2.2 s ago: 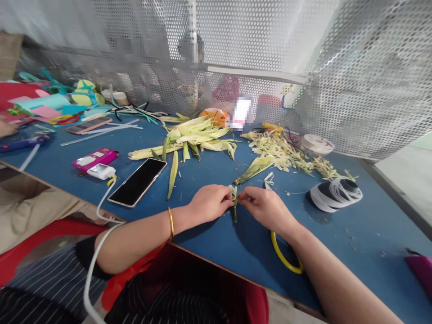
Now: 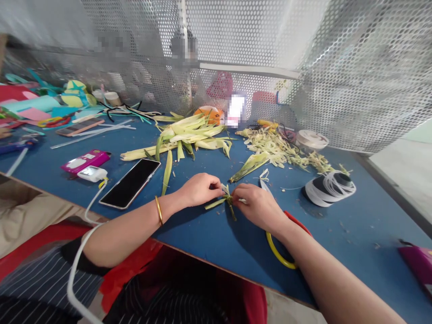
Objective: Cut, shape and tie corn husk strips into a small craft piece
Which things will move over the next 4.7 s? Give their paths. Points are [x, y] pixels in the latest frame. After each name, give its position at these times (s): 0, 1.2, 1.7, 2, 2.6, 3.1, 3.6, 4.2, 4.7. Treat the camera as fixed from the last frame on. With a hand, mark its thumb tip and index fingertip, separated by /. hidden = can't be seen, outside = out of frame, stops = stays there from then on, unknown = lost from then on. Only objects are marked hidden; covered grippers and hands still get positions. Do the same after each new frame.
left hand: [224, 192]/[219, 196] [233, 195]/[237, 194] [235, 197]/[236, 197] [234, 193]/[233, 194] [233, 191]/[231, 191] [232, 194]/[230, 192] [226, 189]/[231, 192] [233, 188]/[233, 194] [230, 188]/[233, 192]
right hand: [240, 200]/[234, 206] [237, 190]/[243, 199] [235, 184]/[232, 187] [239, 191]/[236, 189] [236, 195]/[236, 200] [237, 192]/[231, 188] [238, 194]/[231, 190] [239, 192]/[231, 192] [238, 190]/[237, 193]

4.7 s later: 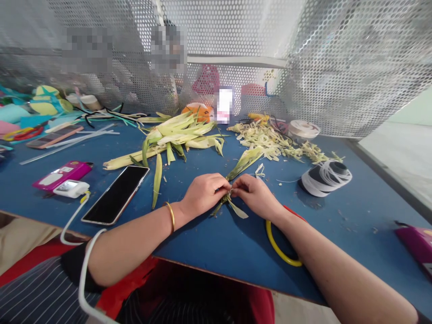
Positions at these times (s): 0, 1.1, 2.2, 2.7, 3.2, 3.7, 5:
left hand: [226, 188]/[229, 192] [217, 184]/[217, 189] [227, 195]/[223, 198] [228, 192]/[224, 194] [228, 191]/[226, 191] [231, 194]/[230, 195] [233, 191]/[228, 191]
right hand: [234, 190]/[233, 193] [235, 197]/[234, 201] [234, 196]/[233, 200] [236, 199]/[235, 202] [233, 193]/[234, 198] [231, 188]/[233, 193] [233, 193]/[233, 197]

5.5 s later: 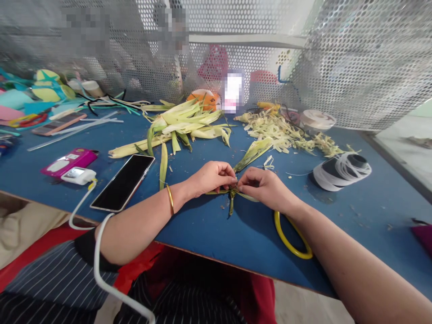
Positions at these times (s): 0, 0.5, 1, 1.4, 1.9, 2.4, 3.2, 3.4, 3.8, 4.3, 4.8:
small tied corn husk craft piece: [232, 193] [233, 191] [231, 189] [233, 188] [234, 186] [230, 183] [228, 187] [227, 189] [232, 185] [253, 159] [249, 163]
left hand: [239, 181]/[235, 181] [235, 185]/[233, 182] [230, 178]/[232, 182] [235, 177]/[235, 182] [234, 177]/[235, 182] [226, 173]/[222, 175] [232, 176]/[228, 178] [227, 181]/[227, 182] [236, 171]/[234, 174] [253, 146]/[247, 162] [253, 161]/[252, 164]
right hand: [240, 186]/[240, 190] [241, 181]/[236, 173] [241, 184]/[234, 179] [242, 183]/[234, 180] [242, 180]/[242, 184] [249, 187]/[247, 192] [232, 185]/[238, 189] [231, 185]/[238, 191] [232, 177]/[233, 175] [262, 152]/[259, 157] [262, 152]/[259, 158]

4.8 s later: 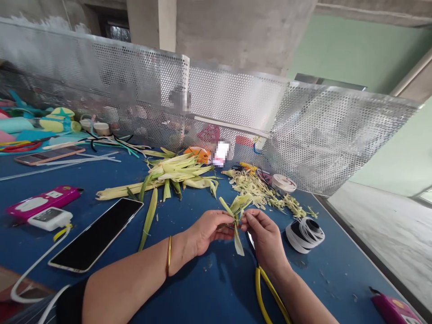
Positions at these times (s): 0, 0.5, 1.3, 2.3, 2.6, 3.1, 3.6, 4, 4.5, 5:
small tied corn husk craft piece: [236, 221] [236, 228] [229, 220] [216, 203] [209, 194] [215, 200] [216, 204] [215, 202] [222, 202] [235, 215]
scissors with red and yellow handles: [262, 271] [262, 271] [262, 271] [261, 254] [243, 228] [242, 234] [243, 238] [241, 238] [256, 224] [262, 223]
left hand: [239, 220]/[238, 221] [245, 226]/[239, 230] [237, 220]/[229, 226] [222, 200]/[214, 205] [214, 192]/[204, 199] [218, 199]/[210, 204] [220, 202]/[215, 206] [222, 201]/[215, 206] [226, 201]/[225, 202] [230, 216]/[234, 214]
right hand: [246, 213]/[244, 217] [243, 215]/[243, 220] [252, 210]/[252, 212] [255, 259]/[247, 242] [245, 231]/[233, 225] [241, 238]/[231, 233] [232, 230]/[233, 239] [228, 232]/[230, 239] [251, 218]/[247, 213] [249, 218]/[252, 209]

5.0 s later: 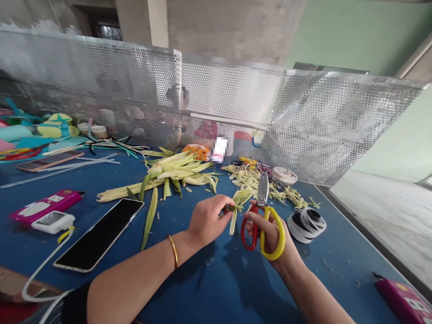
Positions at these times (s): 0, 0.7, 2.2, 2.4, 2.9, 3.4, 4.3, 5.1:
small tied corn husk craft piece: [234, 210] [241, 220] [220, 196] [221, 196] [222, 198] [218, 189] [238, 214] [223, 196]
scissors with red and yellow handles: [262, 216] [261, 217] [248, 226] [249, 228] [251, 229] [251, 228] [263, 220] [258, 227]
left hand: [229, 211]/[234, 209] [232, 219]/[242, 216] [225, 195]/[224, 197] [226, 195]/[224, 197] [225, 195]/[224, 197] [222, 187]/[221, 190] [245, 217]/[241, 215] [228, 195]/[223, 195]
right hand: [249, 211]/[252, 203] [247, 215]/[252, 205] [237, 232]/[242, 214] [236, 231]/[240, 216] [239, 230]/[240, 219] [244, 230]/[239, 217] [245, 219]/[253, 205] [248, 223]/[244, 212]

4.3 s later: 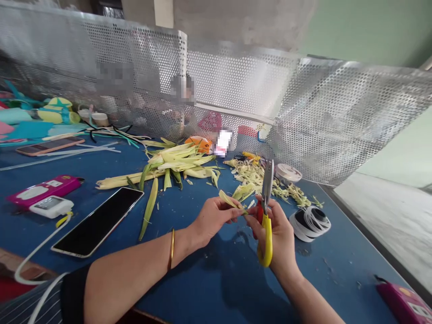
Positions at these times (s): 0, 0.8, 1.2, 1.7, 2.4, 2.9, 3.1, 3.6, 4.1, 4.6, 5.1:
small tied corn husk craft piece: [240, 208] [225, 189] [216, 183] [217, 184] [217, 186] [217, 185] [218, 182] [223, 186] [219, 179] [221, 182] [220, 184]
scissors with red and yellow handles: [265, 216] [260, 223] [246, 233] [245, 233] [245, 234] [244, 235] [252, 228] [255, 226] [250, 225] stops
left hand: [247, 211]/[242, 210] [230, 188]/[225, 188] [224, 183]/[219, 183] [222, 182]/[217, 182] [225, 184]/[220, 185] [226, 184]/[220, 184] [224, 182]/[219, 182] [226, 181]/[222, 183] [223, 182]/[223, 184] [223, 186]/[224, 186] [221, 188]/[221, 189]
right hand: [247, 214]/[256, 200] [250, 218]/[246, 207] [241, 224]/[231, 224] [240, 223]/[230, 224] [236, 221]/[228, 226] [234, 221]/[232, 232] [245, 218]/[236, 217] [242, 226]/[244, 215] [237, 229]/[245, 215] [244, 223]/[244, 213] [243, 224]/[245, 211]

